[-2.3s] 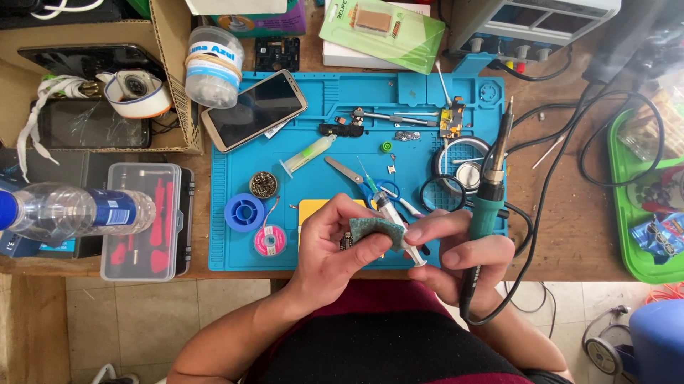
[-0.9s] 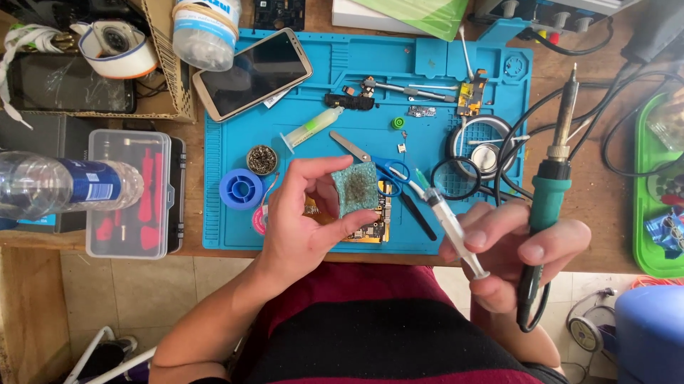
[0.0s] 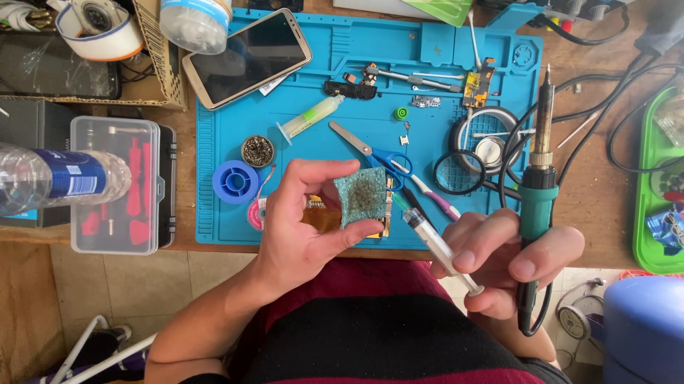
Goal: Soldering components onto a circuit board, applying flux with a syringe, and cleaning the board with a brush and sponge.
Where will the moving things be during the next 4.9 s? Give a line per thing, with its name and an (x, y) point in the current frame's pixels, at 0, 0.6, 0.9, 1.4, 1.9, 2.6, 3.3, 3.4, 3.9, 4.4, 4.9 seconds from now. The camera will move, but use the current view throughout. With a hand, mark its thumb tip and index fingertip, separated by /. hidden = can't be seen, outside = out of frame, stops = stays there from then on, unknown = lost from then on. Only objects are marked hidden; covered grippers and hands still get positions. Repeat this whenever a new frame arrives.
green cleaning sponge: (362, 196) (361, 193) (361, 194) (358, 191) (361, 195) (343, 187) (356, 193) (359, 195) (366, 205) (368, 211) (375, 207)
clear syringe with green needle: (433, 240) (436, 241) (436, 240) (435, 240) (430, 237) (408, 165) (390, 162) stops
soldering iron with green grip: (537, 209) (539, 209) (539, 208) (538, 208) (530, 204) (460, 182) (526, 228) (526, 227) (515, 220) stops
left hand: (375, 230)/(347, 170) (374, 225)/(345, 168) (374, 225)/(345, 168) (372, 222)/(343, 168) (372, 228)/(347, 169) (360, 214)/(328, 161) (371, 200)/(364, 187) (372, 203)/(368, 187) (377, 216)/(374, 203) (380, 220)/(372, 213) (384, 215)/(387, 193)
right hand: (474, 304)/(524, 271) (476, 303)/(526, 270) (475, 301)/(525, 270) (473, 301)/(525, 269) (469, 300)/(517, 266) (401, 216)/(421, 202) (596, 274)/(559, 223) (597, 270)/(570, 208) (575, 234)/(532, 215) (572, 225)/(530, 208) (571, 229)/(535, 210)

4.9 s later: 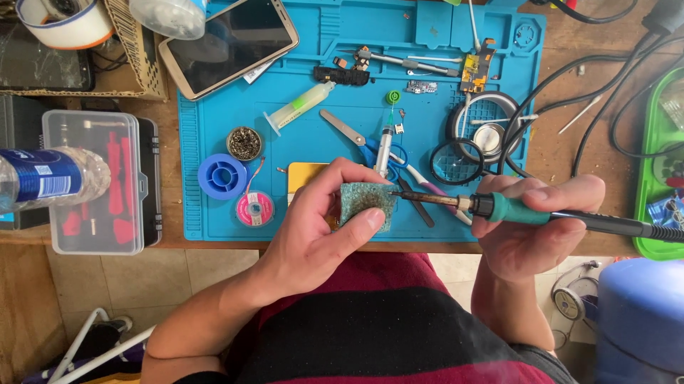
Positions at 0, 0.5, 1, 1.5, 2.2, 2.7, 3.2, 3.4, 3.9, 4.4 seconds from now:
green cleaning sponge: (369, 203) (367, 202) (368, 220) (375, 227) (363, 233) (372, 232) (383, 239) (392, 236) (386, 240) (385, 241)
soldering iron with green grip: (516, 210) (518, 209) (522, 229) (508, 257) (542, 267) (519, 257) (512, 257) (520, 245) (516, 242) (514, 239)
left hand: (378, 212)/(381, 187) (377, 210)/(383, 187) (369, 203)/(384, 204) (380, 215)/(377, 206) (352, 210)/(370, 218) (369, 210)/(384, 216) (382, 221)/(378, 210) (384, 233)/(379, 216) (382, 240)/(375, 220) (381, 242)/(376, 224)
right hand: (574, 224)/(536, 203) (578, 223)/(540, 201) (583, 250)/(550, 220) (570, 291)/(543, 255) (614, 303)/(569, 257) (587, 285)/(554, 250) (567, 291)/(547, 251) (582, 263)/(540, 230) (567, 263)/(540, 225) (564, 253)/(538, 224)

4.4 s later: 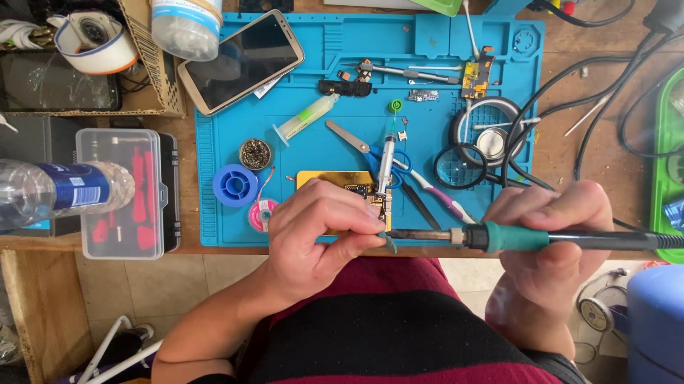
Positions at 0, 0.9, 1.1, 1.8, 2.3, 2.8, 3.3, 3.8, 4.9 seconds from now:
green cleaning sponge: (389, 243) (317, 171) (308, 160) (308, 127) stops
soldering iron with green grip: (513, 238) (530, 256) (529, 257) (503, 235) outside (613, 324) (498, 274) hidden hidden
left hand: (381, 241)/(376, 224) (323, 162)/(307, 152) (325, 149)/(313, 140) (446, 297)/(442, 293) (466, 368)/(408, 341) (504, 347)/(460, 351) (511, 325)/(472, 337) (513, 330)/(480, 337) (480, 341)/(473, 337)
right hand: (560, 249)/(537, 222) (547, 281)/(567, 267) (543, 282)/(564, 270) (532, 273)/(542, 250) outside (607, 312)/(606, 325) (495, 263)/(507, 271) (477, 236)/(481, 238) (573, 280)/(559, 275)

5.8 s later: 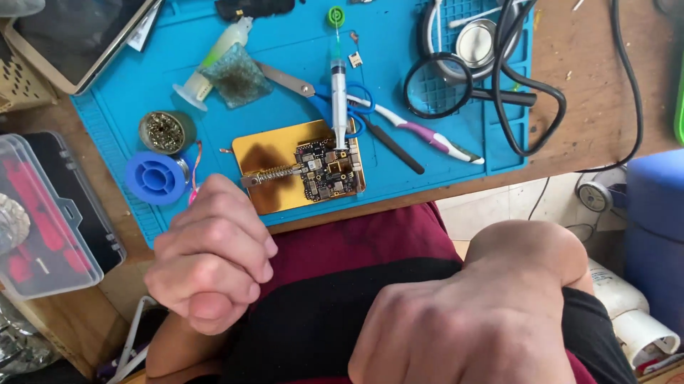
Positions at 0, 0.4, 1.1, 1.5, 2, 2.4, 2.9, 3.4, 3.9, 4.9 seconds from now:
green cleaning sponge: (237, 77) (237, 77) (238, 79) (235, 77) (169, 55) (160, 69) (146, 80) stops
clear syringe with green needle: (339, 101) (339, 101) (338, 85) (353, 79) (353, 65) (379, 59) (354, 83) (340, 128) (504, 113) (409, 111)
blue-handled scissors: (315, 93) (315, 93) (315, 93) (309, 87) (302, 78) (336, 59) (317, 81) (325, 96) (286, 80) (296, 65)
left hand: (210, 308)/(256, 291) (218, 255)/(254, 245) (213, 100)/(185, 85) (235, 87)/(194, 85) (144, 58)/(124, 81) (145, 87)/(143, 85) (322, 155)/(304, 115) (325, 151)/(298, 127) (284, 110)/(248, 104) (97, 177)/(124, 161)
right hand: outside/(401, 345) (416, 371)/(387, 301) (355, 124)/(341, 117) (348, 125)/(362, 111) (343, 96)/(358, 98) (385, 92)/(381, 95) (359, 135)/(351, 133) (344, 140)/(346, 143) (479, 142)/(508, 174) (409, 135)/(435, 140)

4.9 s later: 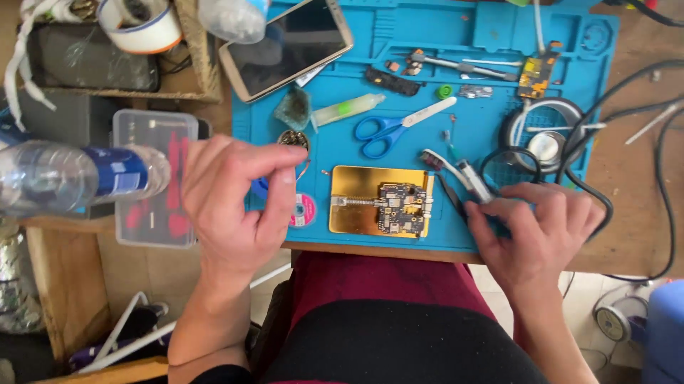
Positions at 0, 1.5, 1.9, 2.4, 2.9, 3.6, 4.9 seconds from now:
black curved tweezers: (452, 198) (667, 239) (618, 226) (591, 220) (586, 210) (559, 205) (444, 246)
left hand: (284, 161)/(296, 156) (502, 308)/(499, 298) (499, 295)/(506, 292) (512, 319)/(464, 290) (509, 315)/(453, 303) (493, 367)/(458, 353) (470, 260)/(454, 249)
right hand: (471, 200)/(492, 209) (667, 257)/outside (606, 244)/(639, 263) (584, 236)/(617, 260) (579, 225)/(620, 239) (544, 222)/(575, 225) (464, 282)/(460, 282)

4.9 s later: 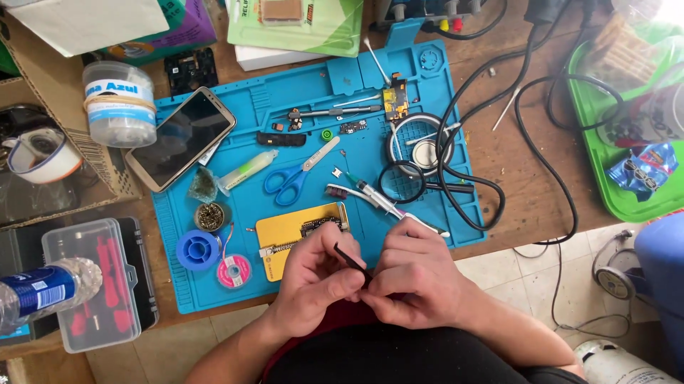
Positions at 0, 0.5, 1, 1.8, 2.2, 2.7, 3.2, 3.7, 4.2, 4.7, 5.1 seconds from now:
black curved tweezers: (354, 265) (331, 275) (321, 256) (340, 241) (360, 248) (297, 250) (306, 251) (306, 251) (302, 254) (293, 262) (281, 270)
black magnifying glass: (402, 181) (402, 181) (402, 181) (402, 181) (402, 181) (402, 181) (402, 181) (402, 181) (400, 180) (419, 149) (429, 127)
left hand: (361, 272)/(354, 266) (339, 279)/(330, 271) (331, 267)/(325, 256) (341, 242)/(317, 246) (365, 255)/(351, 251) (302, 254)/(293, 246) (311, 255)/(302, 244) (312, 255)/(303, 245) (311, 257)/(301, 246) (301, 265)/(290, 254) (286, 272)/(276, 260)
right hand: (361, 294)/(368, 294) (394, 292)/(401, 273) (534, 229)/(529, 224) (388, 271)/(399, 260) (353, 265)/(378, 255) (423, 188)/(442, 195) (447, 185)/(466, 181) (483, 175)/(491, 179) (421, 188)/(432, 180) (434, 173)/(447, 174) (454, 149)/(465, 153)

